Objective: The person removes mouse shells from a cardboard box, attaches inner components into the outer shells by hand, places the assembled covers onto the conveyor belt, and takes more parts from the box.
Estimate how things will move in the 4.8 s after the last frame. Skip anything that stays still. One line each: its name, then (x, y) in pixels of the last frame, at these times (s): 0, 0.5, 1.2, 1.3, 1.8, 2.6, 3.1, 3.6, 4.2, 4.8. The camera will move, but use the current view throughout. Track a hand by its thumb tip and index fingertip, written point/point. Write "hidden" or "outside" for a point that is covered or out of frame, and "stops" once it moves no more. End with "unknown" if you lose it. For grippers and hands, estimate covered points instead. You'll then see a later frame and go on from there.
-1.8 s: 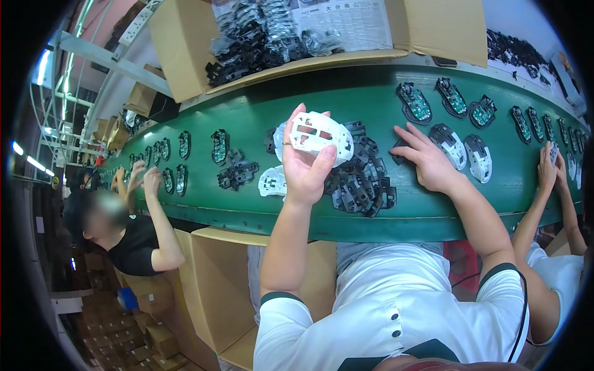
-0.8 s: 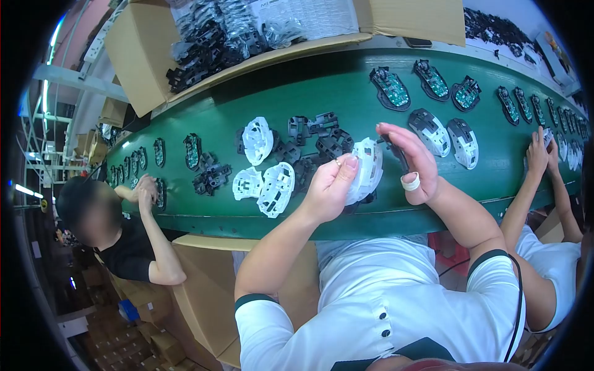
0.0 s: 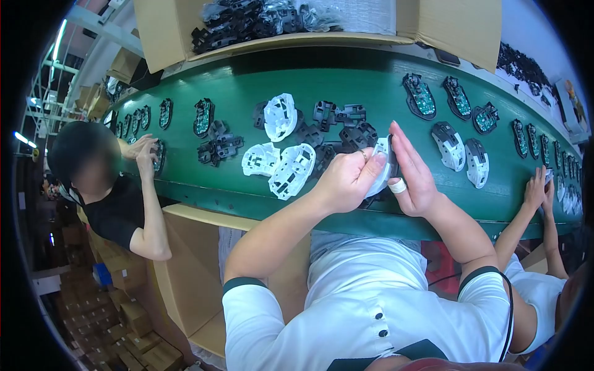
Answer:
white mouse shell: (379, 167) (380, 170) (378, 170) (378, 175) (360, 192) (396, 142) (412, 144) (424, 146) stops
white mouse shell: (291, 171) (291, 171) (291, 171) (291, 171) (291, 171) (291, 171) (291, 171) (259, 150) (212, 141) (228, 159)
white mouse shell: (280, 117) (280, 117) (280, 117) (280, 117) (280, 117) (280, 117) (280, 117) (280, 117) (209, 111) (217, 112)
white mouse shell: (261, 160) (261, 160) (261, 160) (261, 160) (261, 160) (261, 160) (261, 160) (219, 152) (186, 149) (200, 145)
black mouse button piece: (394, 158) (401, 176) (402, 175) (400, 184) (380, 205) (414, 153) (416, 139) (417, 128) stops
pile of black plastic parts: (338, 134) (338, 134) (338, 134) (338, 134) (338, 134) (338, 134) (338, 134) (306, 142) (238, 120) (249, 119)
left hand: (382, 157)/(382, 169) (382, 170)/(375, 165) (380, 183)/(386, 142) (376, 178)/(379, 138) (364, 205)/(352, 173) (367, 169)/(363, 139) (328, 205)/(328, 143) (274, 169)/(277, 129) (225, 154)/(216, 118) (250, 167)/(241, 139)
right hand: (388, 177)/(394, 134) (383, 197)/(390, 151) (377, 192)/(383, 158) (370, 189)/(383, 159) (366, 202)/(364, 172) (421, 157)/(429, 127) (380, 166)/(392, 111) (319, 193)/(308, 144) (248, 149)/(247, 118) (296, 142)/(301, 134)

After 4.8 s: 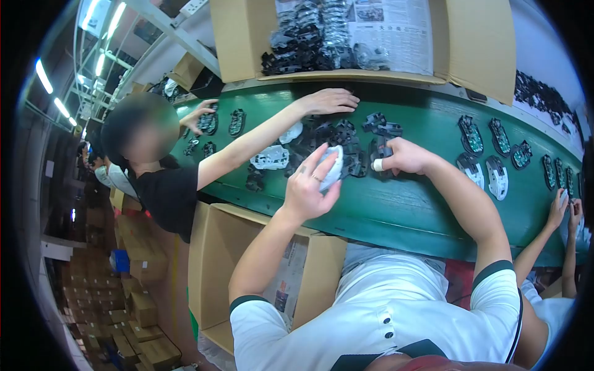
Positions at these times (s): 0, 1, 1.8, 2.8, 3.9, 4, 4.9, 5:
white mouse shell: (329, 168) (374, 153) (391, 153) (385, 178) (380, 176) (378, 172) (376, 178) (376, 180)
black mouse button piece: (380, 153) (418, 166) (406, 162) (401, 183) (393, 181) (390, 180) (381, 173) (380, 171)
left hand: (334, 181)/(334, 155) (375, 163)/(369, 119) (383, 174)/(379, 133) (390, 184)/(387, 170) (392, 184)/(381, 167) (389, 183)/(380, 165) (373, 168)/(374, 167) (372, 166)/(372, 164)
right hand: (373, 166)/(375, 160) (416, 174)/(422, 151) (408, 172)/(405, 153) (395, 194)/(385, 176) (387, 189)/(385, 172) (387, 188)/(385, 170) (383, 182)/(381, 176) (383, 177)/(379, 174)

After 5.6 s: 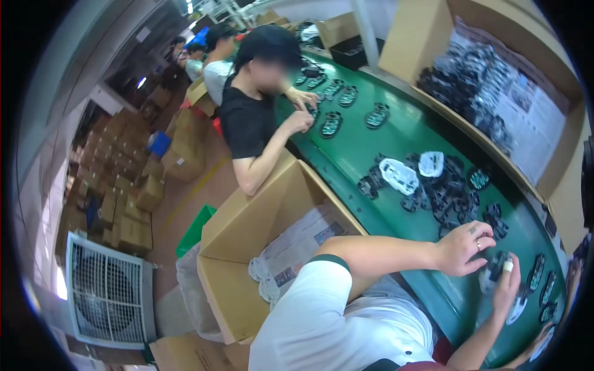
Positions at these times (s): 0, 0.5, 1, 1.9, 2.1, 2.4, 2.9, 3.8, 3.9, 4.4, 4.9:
white mouse shell: (488, 278) (508, 299) stops
white mouse shell: (431, 164) (435, 163) (440, 163) (472, 263) (467, 264) (469, 268) (482, 230) (477, 209) (477, 210) (477, 211) (482, 213)
black mouse button piece: (497, 263) (509, 273) (519, 284) stops
black mouse button piece: hidden (494, 219) (508, 213) (490, 263) (483, 264) (486, 266) (478, 265) (474, 268) (472, 271) (485, 271) (509, 249)
left hand: (480, 263)/(491, 244) (463, 175)/(454, 151) (448, 180)/(446, 157) (487, 246)/(493, 250) (481, 246)/(489, 249) (479, 255)/(493, 244) (491, 223)/(495, 201) (483, 210)/(483, 183) (482, 212)/(483, 185) (482, 214)/(485, 188) (481, 217)/(489, 191)
right hand: (510, 261)/(505, 255) (499, 226)/(502, 209) (505, 214)/(509, 204) (489, 278)/(491, 241) (477, 277)/(482, 248) (481, 273)/(489, 251) (482, 276)/(488, 262) (474, 285)/(482, 262) (466, 284)/(477, 262) (481, 287)/(495, 263) (498, 269)/(513, 247)

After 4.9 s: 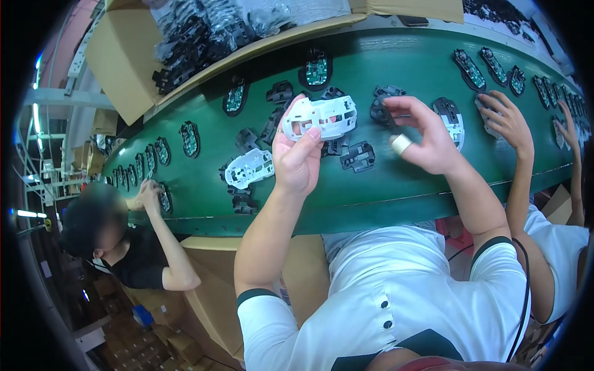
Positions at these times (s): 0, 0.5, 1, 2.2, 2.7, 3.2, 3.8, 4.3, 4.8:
white mouse shell: (319, 118) (334, 128) (353, 150) (363, 124) (356, 125) (342, 142) (333, 161) (411, 136) (470, 119)
black mouse button piece: (383, 111) (373, 127) (380, 143) (371, 130) (361, 139) (350, 139) (350, 154) (460, 101) (460, 102)
left hand: (315, 131)/(300, 96) (339, 149)/(320, 105) (352, 166)/(345, 122) (354, 156)/(335, 145) (338, 144)/(326, 156) (335, 155)/(322, 137) (344, 171)/(325, 149) (368, 193)/(367, 175) (320, 196)/(312, 154)
right hand: (394, 141)/(387, 103) (373, 151)/(371, 112) (371, 165)/(358, 121) (380, 140)/(369, 125) (366, 149)/(357, 141) (354, 146)/(344, 127) (358, 155)/(347, 149) (438, 111)/(444, 107) (362, 176)/(339, 101)

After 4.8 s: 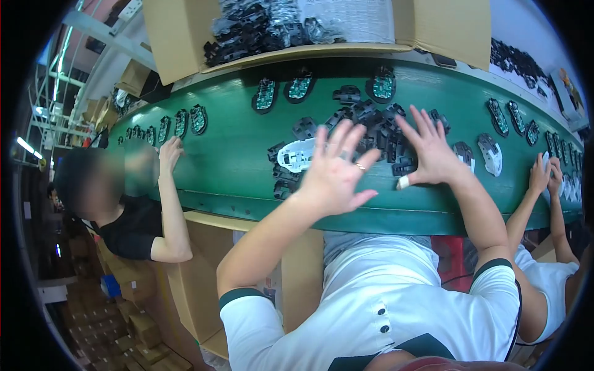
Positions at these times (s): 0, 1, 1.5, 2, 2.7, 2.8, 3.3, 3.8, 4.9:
white mouse shell: (297, 155) (223, 148) (241, 136) (250, 162) (258, 149) (265, 133) (322, 118) (328, 123) (340, 144)
black mouse button piece: hidden (441, 127) (441, 127) (441, 127) (358, 143) (350, 133) (356, 133) (380, 129) (356, 139)
pile of black plastic parts: (369, 132) (252, 143) (269, 146) (236, 143) (246, 145) stops
left hand: (370, 195)/(375, 154) (236, 148)/(217, 128) (256, 137)/(232, 119) (271, 170)/(248, 142) (269, 153)/(255, 134) (261, 125)/(267, 116) (313, 107)/(321, 105) (313, 111)/(324, 116) (342, 138)/(344, 136)
right hand: (402, 187)/(399, 117) (254, 177)/(248, 141) (297, 144)/(293, 103) (255, 152)/(249, 120) (367, 147)/(355, 133) (351, 138)/(342, 122) (351, 153)/(350, 127) (380, 145)/(377, 127) (350, 154)/(353, 118)

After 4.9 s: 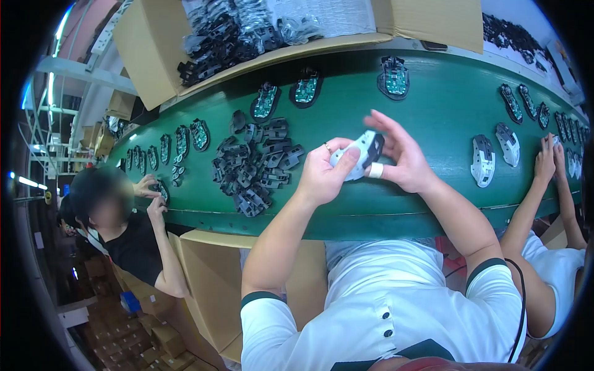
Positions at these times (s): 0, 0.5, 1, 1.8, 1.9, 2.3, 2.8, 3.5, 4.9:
white mouse shell: (355, 156) (354, 166) (355, 159) (350, 165) (366, 160) (415, 155) (425, 152) stops
black mouse button piece: (373, 150) (374, 156) (362, 162) (354, 157) (365, 143) (403, 128) (416, 132) stops
left hand: (358, 151)/(357, 146) (336, 162)/(351, 124) (361, 164)/(357, 135) (345, 153)/(343, 144) (356, 156)/(348, 136) (309, 155)/(293, 139) (317, 163)/(308, 158) (336, 172)/(321, 156) (334, 173)/(322, 158)
right hand: (368, 168)/(367, 125) (363, 177)/(359, 149) (362, 173)/(361, 143) (361, 166)/(354, 155) (378, 143)/(368, 132) (390, 124)/(387, 111) (348, 177)/(342, 167) unknown

